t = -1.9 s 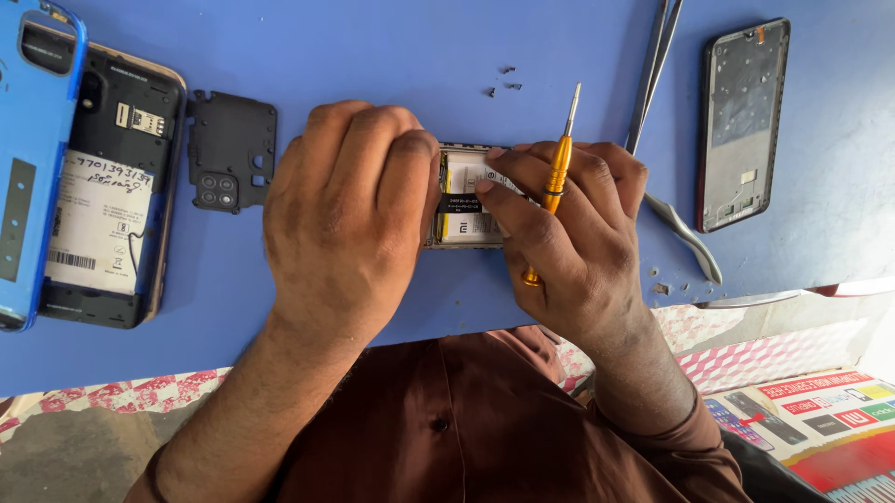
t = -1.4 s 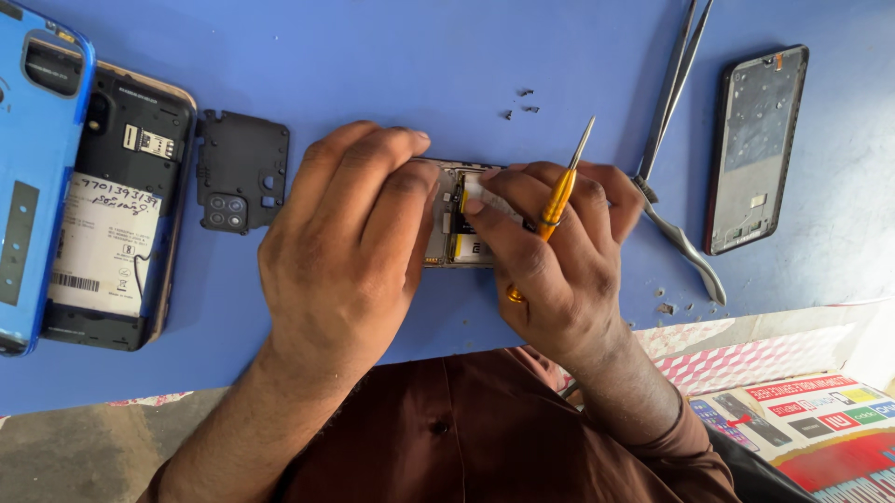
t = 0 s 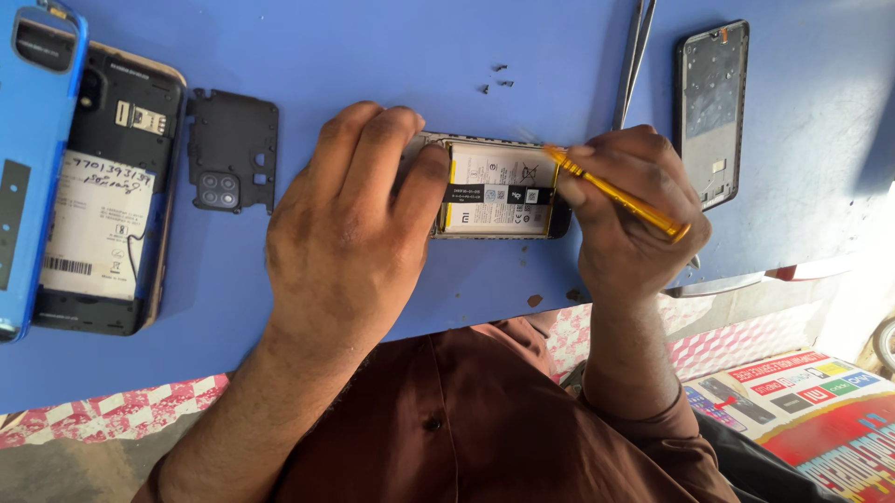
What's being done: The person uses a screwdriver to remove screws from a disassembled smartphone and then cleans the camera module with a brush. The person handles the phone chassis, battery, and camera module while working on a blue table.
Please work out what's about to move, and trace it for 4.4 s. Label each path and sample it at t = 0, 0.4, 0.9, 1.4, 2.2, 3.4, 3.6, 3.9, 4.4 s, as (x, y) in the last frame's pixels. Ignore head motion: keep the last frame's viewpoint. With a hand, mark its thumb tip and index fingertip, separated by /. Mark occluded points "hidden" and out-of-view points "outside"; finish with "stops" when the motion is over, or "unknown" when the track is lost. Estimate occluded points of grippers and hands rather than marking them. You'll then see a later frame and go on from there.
orange precision screwdriver: (610, 190) (613, 120) (570, 90) (568, 107) (564, 129) (564, 138) (563, 143) (560, 168) (525, 150)
left hand: (419, 166)/(422, 152) (438, 119)/(435, 98) (429, 89)/(428, 63) (432, 94)/(433, 63) (440, 113)/(442, 83) (428, 139)/(431, 113) (429, 142)/(432, 115) (431, 146)/(433, 123) (434, 151)/(430, 134)
right hand: (560, 167)/(584, 147) (582, 102)/(580, 98) (535, 77)/(543, 69) (530, 97)/(541, 89) (529, 116)/(538, 109) (532, 130)/(534, 117) (529, 133)/(532, 120) (522, 163)/(541, 131) (487, 162)/(486, 126)

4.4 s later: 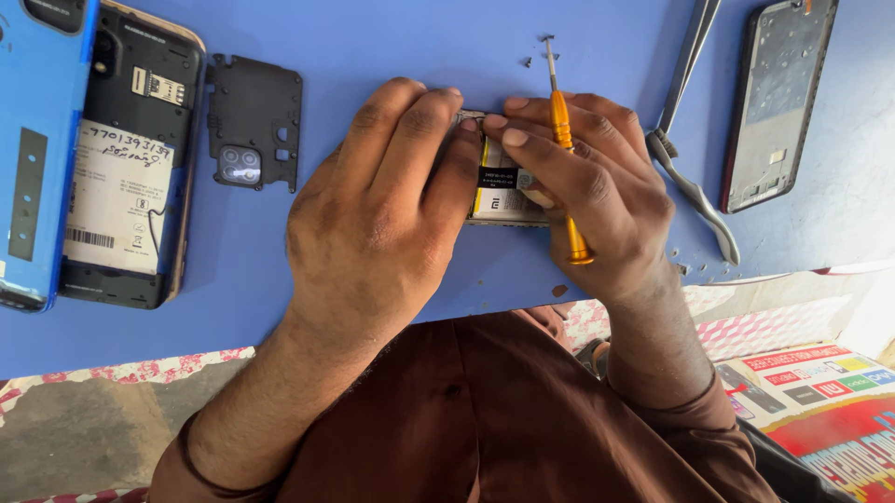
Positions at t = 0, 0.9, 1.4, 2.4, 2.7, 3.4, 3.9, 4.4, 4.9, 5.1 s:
orange precision screwdriver: (565, 154) (631, 176) (650, 171) (604, 158) (578, 154) (583, 160) (590, 159) (588, 157) (776, 186) (745, 178)
left hand: (463, 148)/(459, 130) (476, 158)/(483, 128) (494, 139)/(492, 148) (458, 155)/(438, 161) (462, 150)/(437, 136) (469, 146)/(460, 138) (479, 138)/(467, 134) (473, 127)/(466, 133) (463, 147)/(462, 139) (462, 142)/(457, 141)
right hand: (520, 162)/(523, 126) (581, 185)/(574, 164) (603, 180)/(597, 163) (544, 173)/(544, 136) (502, 182)/(513, 121) (505, 191)/(525, 131) (501, 203)/(532, 131) (498, 208)/(530, 132) (731, 236)/(737, 109) (827, 209)/(735, 83)

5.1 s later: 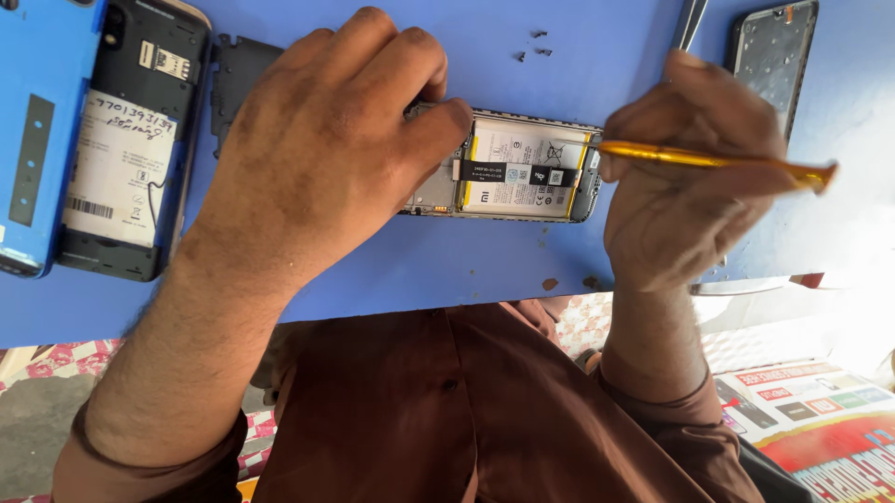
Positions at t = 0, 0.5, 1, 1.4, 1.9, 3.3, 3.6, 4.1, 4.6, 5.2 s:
orange precision screwdriver: (692, 158) (613, 106) (597, 104) (594, 107) (594, 108) (572, 109) (568, 113) (739, 121) (688, 137) (658, 136)
left hand: (440, 122)/(435, 120) (433, 103)/(423, 107) (437, 94)/(429, 99) (436, 102)/(431, 100) (446, 108)/(442, 102) (425, 116)/(413, 120) (423, 115)/(420, 118) (437, 127)/(435, 118) (456, 91)/(453, 78) (456, 91)/(460, 83)
right hand: (760, 184)/(684, 72) (550, 99)/(565, 81) (536, 93)/(548, 79) (530, 94)/(541, 83) (533, 98)/(539, 87) (507, 97)/(512, 91) (504, 99)/(514, 90) (687, 107)/(707, 81) (635, 120)/(649, 106) (604, 107)/(622, 101)

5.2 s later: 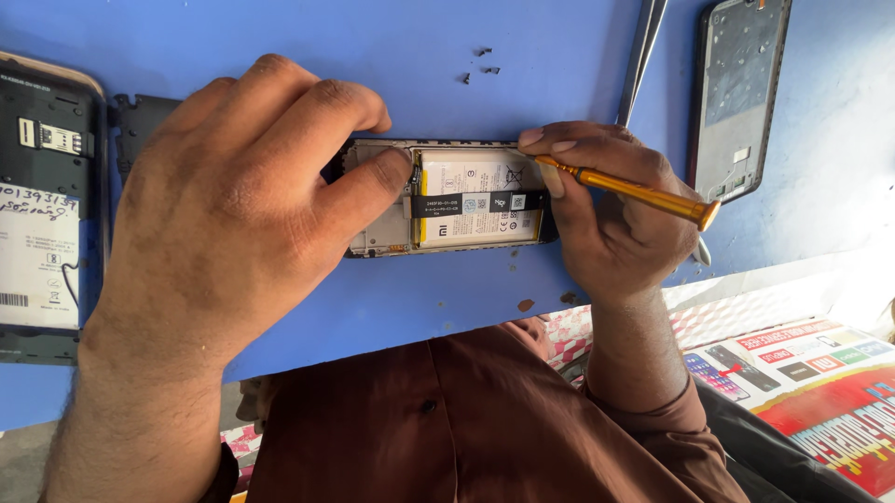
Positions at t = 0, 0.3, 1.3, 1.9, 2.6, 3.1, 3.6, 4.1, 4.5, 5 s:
orange precision screwdriver: (613, 184) (608, 184) (603, 178) (604, 171) (602, 170) (601, 173) (598, 177) (596, 175) (632, 212) (665, 196)
left hand: (381, 156)/(384, 150) (372, 155)/(379, 151) (368, 168)/(368, 157) (366, 166)/(370, 157) (366, 166)/(370, 157) (369, 166)/(367, 158) (365, 147)/(364, 141) (381, 159)/(363, 136) (370, 163)/(374, 154) (387, 168)/(390, 158)
right hand: (552, 154)/(570, 147) (549, 150)/(564, 143) (535, 150)/(555, 140) (538, 145)/(558, 135) (537, 145)/(555, 134) (534, 144)/(551, 136) (530, 148)/(549, 138) (529, 146)/(545, 134) (576, 174)/(597, 158) (605, 166)/(625, 160)

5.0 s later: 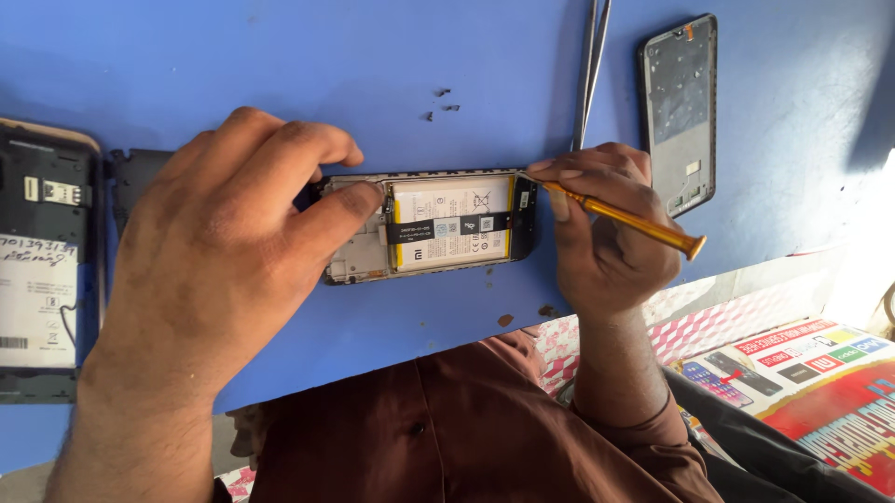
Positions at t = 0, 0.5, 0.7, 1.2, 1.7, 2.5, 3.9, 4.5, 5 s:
orange precision screwdriver: (608, 212) (593, 204) (591, 204) (616, 221) (734, 261) (684, 216) (411, 212) (564, 232) (676, 169)
left hand: (357, 203)/(359, 193) (361, 198)/(359, 191) (359, 197)/(357, 190) (354, 195)/(357, 186) (367, 237)/(345, 184) (411, 313)/(376, 248) (332, 271)/(275, 142) (357, 322)/(253, 197) (185, 375)/(144, 348)
right hand: (554, 189)/(571, 183) (538, 174)/(552, 170) (537, 175)/(551, 172) (571, 192)/(581, 187) (704, 226)/(729, 214) (667, 193)/(678, 200) (400, 201)/(417, 181) (556, 246)/(598, 209) (674, 188)/(678, 158)

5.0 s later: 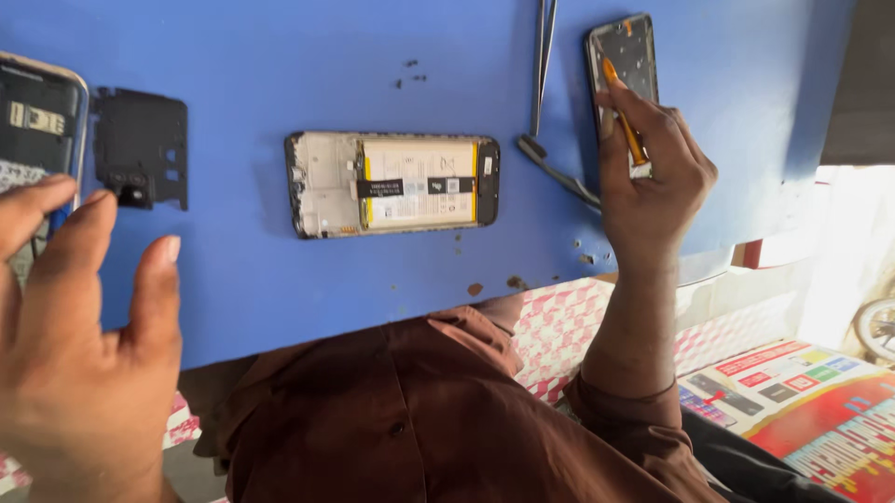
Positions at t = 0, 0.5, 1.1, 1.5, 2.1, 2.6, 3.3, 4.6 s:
orange precision screwdriver: (621, 106) (581, 112) (581, 87) (570, 93) stops
black camera module cover plate: (141, 147) (209, 163) (237, 190) (254, 220) (333, 239) (360, 238) (355, 231) (422, 278)
left hand: (144, 285)/(103, 247) (238, 264)/(181, 240) (199, 257)/(147, 246) (158, 289)/(169, 284) (233, 269)/(249, 268) (245, 263)/(265, 263) (264, 265)/(241, 225) (378, 280)/(376, 262)
right hand: (621, 126)/(620, 90) (582, 137)/(587, 115) (598, 143)/(594, 115) (584, 168)/(584, 134) (371, 257)/(378, 203) (397, 246)/(396, 205) (395, 240)/(395, 196) (586, 146)/(586, 124)

